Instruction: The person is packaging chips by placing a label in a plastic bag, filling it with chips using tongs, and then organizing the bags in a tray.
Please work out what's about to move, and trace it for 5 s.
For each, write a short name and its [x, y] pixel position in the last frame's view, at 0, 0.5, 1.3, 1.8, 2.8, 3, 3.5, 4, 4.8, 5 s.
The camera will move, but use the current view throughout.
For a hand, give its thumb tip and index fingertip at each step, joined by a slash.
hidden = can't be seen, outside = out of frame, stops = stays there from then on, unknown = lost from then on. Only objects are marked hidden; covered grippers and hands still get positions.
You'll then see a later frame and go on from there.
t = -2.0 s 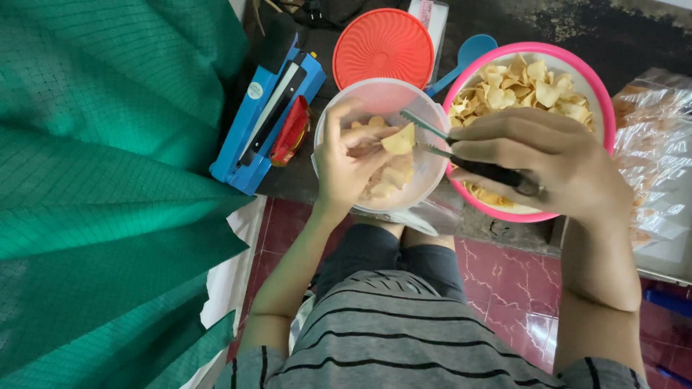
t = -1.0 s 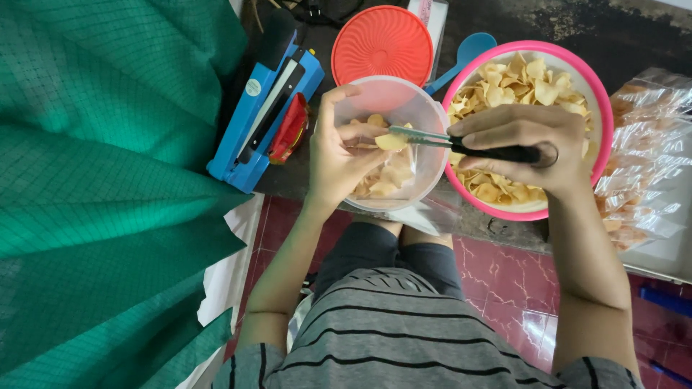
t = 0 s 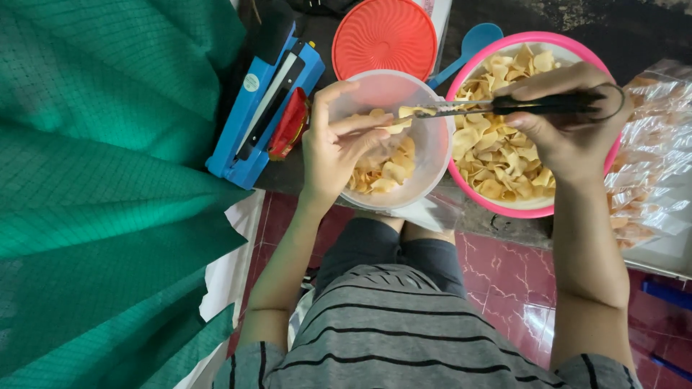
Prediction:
metal tongs with black handles: [503, 106] [511, 115] [457, 140] [461, 107] [418, 122] [420, 135] [454, 113] [405, 145] [514, 112] [493, 117]
small clear plastic bag: [375, 146] [374, 145] [380, 141] [378, 150] [373, 133] [381, 136] [358, 116] [379, 134] [379, 136] [382, 145]
curled yellow chip: hidden hidden hidden hidden hidden hidden hidden hidden [426, 117] [408, 125]
left hand: [388, 133]/[359, 89] [385, 131]/[353, 86] [389, 136]/[365, 79] [383, 123]/[348, 70] [404, 126]/[355, 87] [385, 134]/[390, 108] [368, 109]/[369, 99] [380, 130]/[392, 122] [386, 140]/[390, 120] [391, 158]/[399, 127]
right hand: [508, 117]/[520, 92] [508, 128]/[525, 104] [442, 164]/[451, 134] [449, 129]/[450, 95] [395, 134]/[408, 115] [393, 152]/[407, 130] [434, 127]/[446, 102] [392, 157]/[395, 132] [526, 125]/[551, 93] [500, 135]/[521, 102]

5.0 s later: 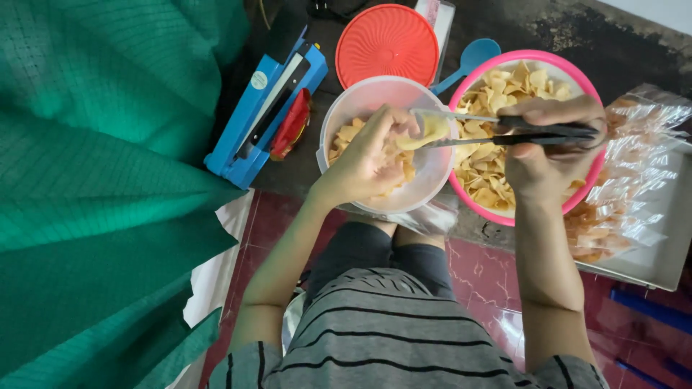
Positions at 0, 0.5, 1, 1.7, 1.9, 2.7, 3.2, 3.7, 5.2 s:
metal tongs with black handles: [510, 130] [498, 131] [503, 131] [495, 145] [499, 139] [509, 108] [498, 116] [441, 145] [405, 144]
small clear plastic bag: [394, 151] [397, 155] [397, 164] [404, 165] [405, 164] [412, 167] [404, 160] [399, 161] [371, 136]
curled yellow chip: [426, 133] [414, 146] [419, 158] [411, 156] [413, 156] [419, 171] [409, 158] [399, 167] [368, 141]
left hand: [401, 165]/[413, 135] [399, 170]/[419, 132] [403, 175]/[420, 143] [402, 181]/[425, 149] [401, 176]/[428, 148] [401, 169]/[425, 157] [407, 171]/[427, 148] [426, 172]/[421, 154] [384, 144]/[388, 119]
right hand: [518, 148]/[538, 118] [501, 155]/[511, 119] [516, 148]/[512, 124] [503, 165]/[494, 135] [509, 164]/[508, 129] [509, 108]/[507, 96] [483, 118]/[494, 106] [421, 158]/[431, 140] [391, 158]/[397, 137]

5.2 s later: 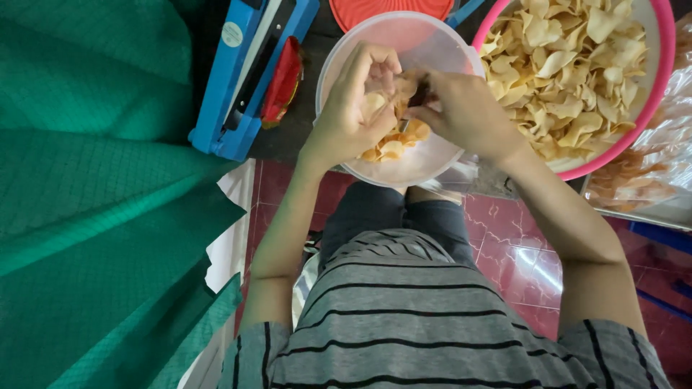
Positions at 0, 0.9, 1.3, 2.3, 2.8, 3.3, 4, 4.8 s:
metal tongs with black handles: [418, 97] [580, 12] [560, 0] [533, 21] [558, 32] [585, 15] [530, 106] [558, 38]
small clear plastic bag: [377, 99] [392, 111] [405, 122] [403, 118] [410, 120] [408, 115] [414, 115] [413, 105]
curled yellow chip: [373, 106] [387, 118] hidden hidden hidden hidden hidden hidden
bunch of golden chips: hidden [456, 88] [431, 107] [424, 114] [429, 110] [431, 103] [430, 106] [428, 97]
left hand: [394, 107]/[398, 77] [407, 124]/[406, 76] [424, 140]/[430, 92] [416, 144]/[427, 88] [419, 140]/[436, 86] [417, 132]/[431, 87] [427, 134]/[433, 79] [434, 123]/[429, 65]
right hand: [402, 116]/[409, 89] [610, 0]/outside [577, 10]/outside [550, 32]/outside [560, 51]/[570, 15] [605, 34]/outside [517, 138]/[534, 93] [549, 28]/[574, 13]

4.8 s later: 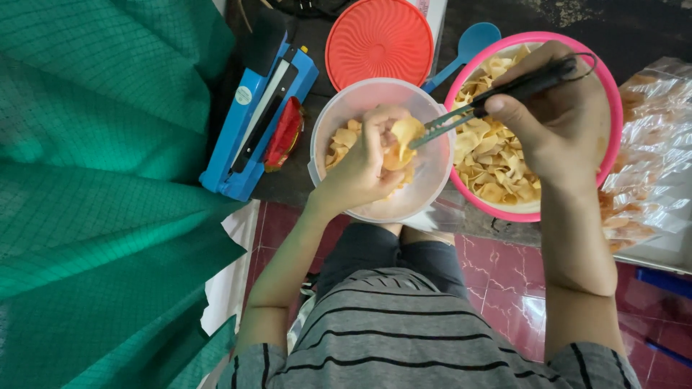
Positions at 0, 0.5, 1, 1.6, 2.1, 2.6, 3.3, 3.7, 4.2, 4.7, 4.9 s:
metal tongs with black handles: [497, 99] [508, 143] [455, 176] [429, 162] [448, 166] [428, 157] [409, 146] [402, 144] [494, 104] [428, 136] [427, 142]
small clear plastic bag: [394, 151] [394, 150] [398, 154] [391, 153] [391, 167] [386, 164] [372, 156] [371, 158] [358, 157] [365, 171] [366, 167]
bunch of golden chips: [402, 144] [398, 151] [399, 162] [391, 159] [389, 171] [385, 166] hidden hidden hidden hidden hidden
left hand: [412, 166]/[403, 119] [405, 166]/[401, 106] [413, 168]/[413, 108] [416, 164]/[396, 96] [420, 172]/[403, 111] [403, 175]/[396, 114] [380, 173]/[369, 102] [374, 166]/[373, 114] [371, 163]/[362, 93] [356, 153]/[328, 86] [362, 147]/[326, 81]
right hand: [488, 93]/[507, 82] [509, 164]/[496, 146] [446, 180]/[440, 171] [412, 167]/[420, 161] [427, 188]/[428, 154] [413, 176]/[416, 152] [399, 161]/[406, 146] [392, 158]/[396, 142] [488, 102]/[506, 90] [410, 149]/[420, 130] [420, 152]/[410, 140]

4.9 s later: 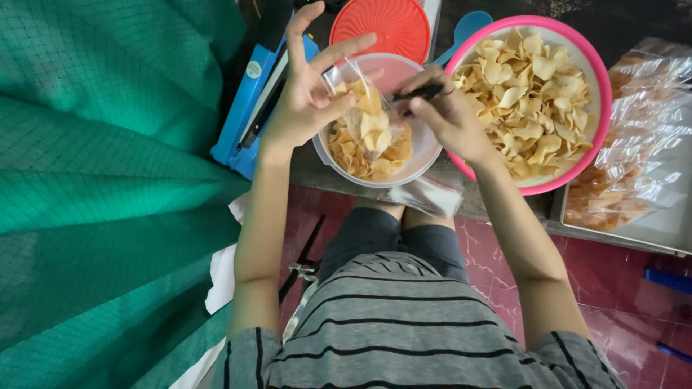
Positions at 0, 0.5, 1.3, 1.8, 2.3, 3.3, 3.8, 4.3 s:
metal tongs with black handles: [419, 93] [419, 100] [454, 77] [509, 103] [448, 114] [475, 93] [543, 185] [628, 224]
small clear plastic bag: [362, 106] [378, 133] [356, 112] [370, 120] [369, 123] [366, 112] [476, 174] [588, 230]
left hand: [359, 93]/[325, 16] [376, 100]/[346, 56] [382, 107]/[325, 70] [390, 116]/[362, 88] [380, 121]/[368, 94] [387, 102]/[353, 52] [501, 158]/[506, 129] [644, 225]/[656, 200]
right hand: [413, 102]/[403, 93] [397, 108]/[404, 102] [441, 87]/[458, 64] [502, 125]/[549, 81] [426, 138]/[446, 106] [455, 105]/[473, 79] [521, 183]/[534, 166] [615, 222]/[612, 199]

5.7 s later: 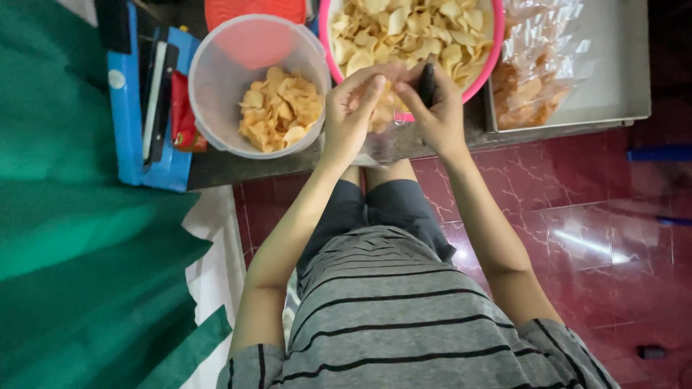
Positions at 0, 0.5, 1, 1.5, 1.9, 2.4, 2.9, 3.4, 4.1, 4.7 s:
metal tongs with black handles: [426, 86] [447, 79] [415, 97] [425, 101] [424, 96] [424, 91] [423, 85] stops
small clear plastic bag: [384, 106] [382, 105] [379, 92] [406, 72] [449, 73] [506, 74] [528, 66] [555, 54] [466, 38] [404, 91]
left hand: [384, 80]/[395, 70] [380, 74]/[393, 70] [369, 76]/[382, 65] [418, 81]/[427, 72] [442, 72]/[455, 67] [507, 82]/[519, 79] [529, 81]/[541, 79] [558, 60]/[571, 61] [471, 30]/[484, 23] [411, 107]/[419, 100]
right hand: [398, 82]/[409, 91] [458, 60]/[452, 50] [414, 100]/[420, 96] [414, 103]/[414, 93] [418, 115]/[420, 86] [513, 84]/[524, 58] [465, 106]/[468, 88] [475, 110]/[477, 97] [494, 86]/[502, 54] [436, 77]/[428, 48]

